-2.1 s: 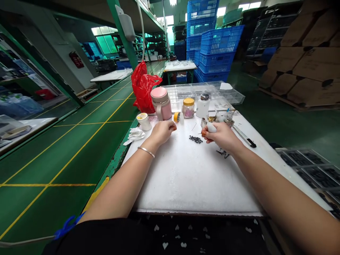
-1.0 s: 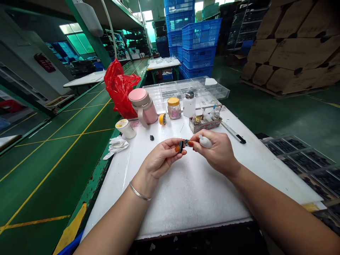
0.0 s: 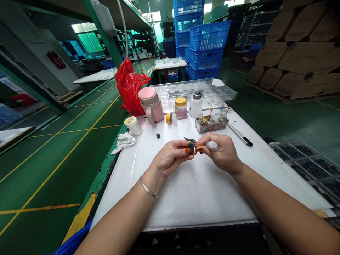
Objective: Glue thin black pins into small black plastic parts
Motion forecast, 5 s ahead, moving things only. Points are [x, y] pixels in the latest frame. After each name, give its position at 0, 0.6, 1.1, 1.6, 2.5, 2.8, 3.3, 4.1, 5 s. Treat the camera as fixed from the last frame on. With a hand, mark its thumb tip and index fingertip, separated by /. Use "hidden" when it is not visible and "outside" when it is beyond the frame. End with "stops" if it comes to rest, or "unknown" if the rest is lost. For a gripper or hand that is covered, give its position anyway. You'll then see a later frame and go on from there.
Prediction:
small white glue bottle: [212, 146] [214, 132] [202, 145] [207, 136] [198, 139] stops
small black plastic part: [191, 148] [178, 136] [172, 132] [170, 131] [173, 133] stops
left hand: [194, 152]/[192, 146] [179, 139]/[178, 134] [172, 135]/[170, 130] [171, 134]/[169, 129] [174, 135]/[172, 130] stops
right hand: [195, 148]/[197, 150] [199, 135]/[201, 135] [192, 151]/[191, 149] [202, 135]/[202, 135] [189, 142]/[197, 142] stops

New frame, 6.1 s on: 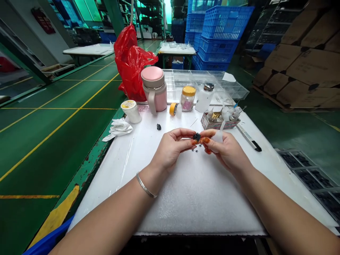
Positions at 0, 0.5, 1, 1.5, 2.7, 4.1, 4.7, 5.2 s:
small white glue bottle: [218, 137] [218, 141] [223, 140] [225, 142] [221, 141] [224, 141] stops
small black plastic part: [197, 137] [199, 140] [209, 140] [211, 141] [204, 146] [206, 150] stops
tiny black round piece: [187, 149] [187, 149] [187, 149] [186, 149] [199, 146] [199, 146] [200, 146] hidden
left hand: [198, 141]/[195, 134] [202, 145]/[198, 136] [193, 133]/[191, 131] [183, 152]/[187, 148] [197, 145]/[190, 145] [199, 145]/[193, 139] [201, 146]/[195, 140] [203, 148]/[196, 142]
right hand: [201, 140]/[199, 138] [199, 142]/[200, 144] [210, 138]/[212, 144] [212, 139]/[214, 143] [205, 142]/[210, 150] [207, 145]/[210, 153] [209, 146]/[213, 155] [210, 144]/[214, 154]

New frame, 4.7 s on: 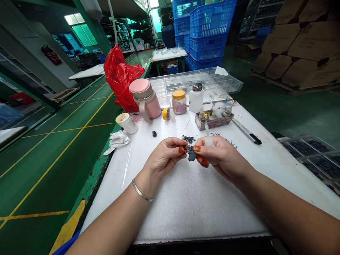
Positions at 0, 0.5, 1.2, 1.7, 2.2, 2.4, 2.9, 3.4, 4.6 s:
small black plastic part: [192, 154] [191, 153] [192, 154] [191, 154] [190, 155] [190, 157] [191, 163] [191, 162] [191, 146]
left hand: [187, 150]/[183, 144] [189, 151]/[184, 146] [189, 153]/[186, 148] [189, 152]/[186, 147] [187, 151]/[184, 149] [187, 154]/[183, 151] [188, 158]/[181, 155] [189, 157]/[181, 155] [188, 143]/[189, 140]
right hand: [192, 150]/[200, 157] [192, 148]/[201, 156] [192, 150]/[201, 157] [192, 150]/[200, 156] [190, 153]/[201, 158] [190, 154]/[201, 160] [191, 162]/[202, 164] [189, 159]/[200, 164] [192, 143]/[200, 152]

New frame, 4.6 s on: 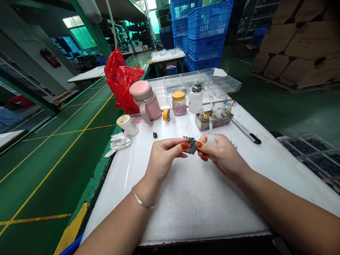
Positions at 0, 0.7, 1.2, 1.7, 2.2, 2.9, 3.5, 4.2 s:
small white glue bottle: [211, 142] [211, 145] [212, 147] [212, 144] [210, 146] [210, 146] [207, 147] [204, 145]
small black plastic part: [192, 147] [192, 143] [193, 144] [191, 142] [187, 141] [188, 142] [187, 144] [183, 144]
left hand: [190, 144]/[190, 141] [197, 149]/[191, 138] [196, 150]/[192, 140] [193, 149]/[188, 135] [189, 146]/[183, 131] [191, 147]/[185, 132] [190, 146]/[186, 133] [186, 147]/[184, 131]
right hand: [193, 144]/[202, 153] [189, 144]/[197, 154] [188, 146]/[199, 155] [191, 144]/[196, 150] [192, 147]/[194, 152] [193, 147]/[193, 152] [192, 146]/[194, 153] [187, 145]/[186, 141]

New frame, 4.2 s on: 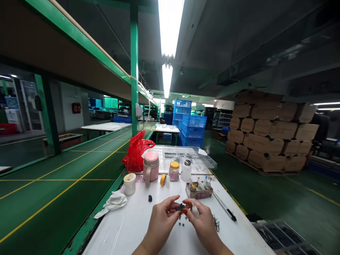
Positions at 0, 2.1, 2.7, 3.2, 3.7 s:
small white glue bottle: [195, 210] outside outside outside [319, 228]
right hand: [183, 209]/[183, 205] outside outside outside [298, 217]/[290, 210]

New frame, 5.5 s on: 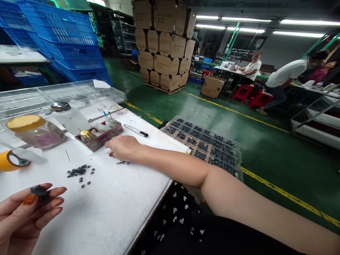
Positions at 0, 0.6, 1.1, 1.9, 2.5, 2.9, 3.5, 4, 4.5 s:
small white glue bottle: [108, 150] [105, 142] [108, 140] [93, 152] [65, 185] [78, 188] [81, 177] [79, 183] [81, 187]
small black plastic part: hidden hidden hidden [33, 208] [46, 202] [46, 206] [42, 200] [53, 193] [51, 194]
right hand: [110, 154]/[108, 152] [110, 146]/[107, 147] [116, 150]/[115, 146] [77, 170]/[84, 168] [27, 218]/[58, 204] [58, 203]/[59, 206] [57, 190]/[67, 190] [66, 190]/[67, 192] [74, 189]/[71, 190]

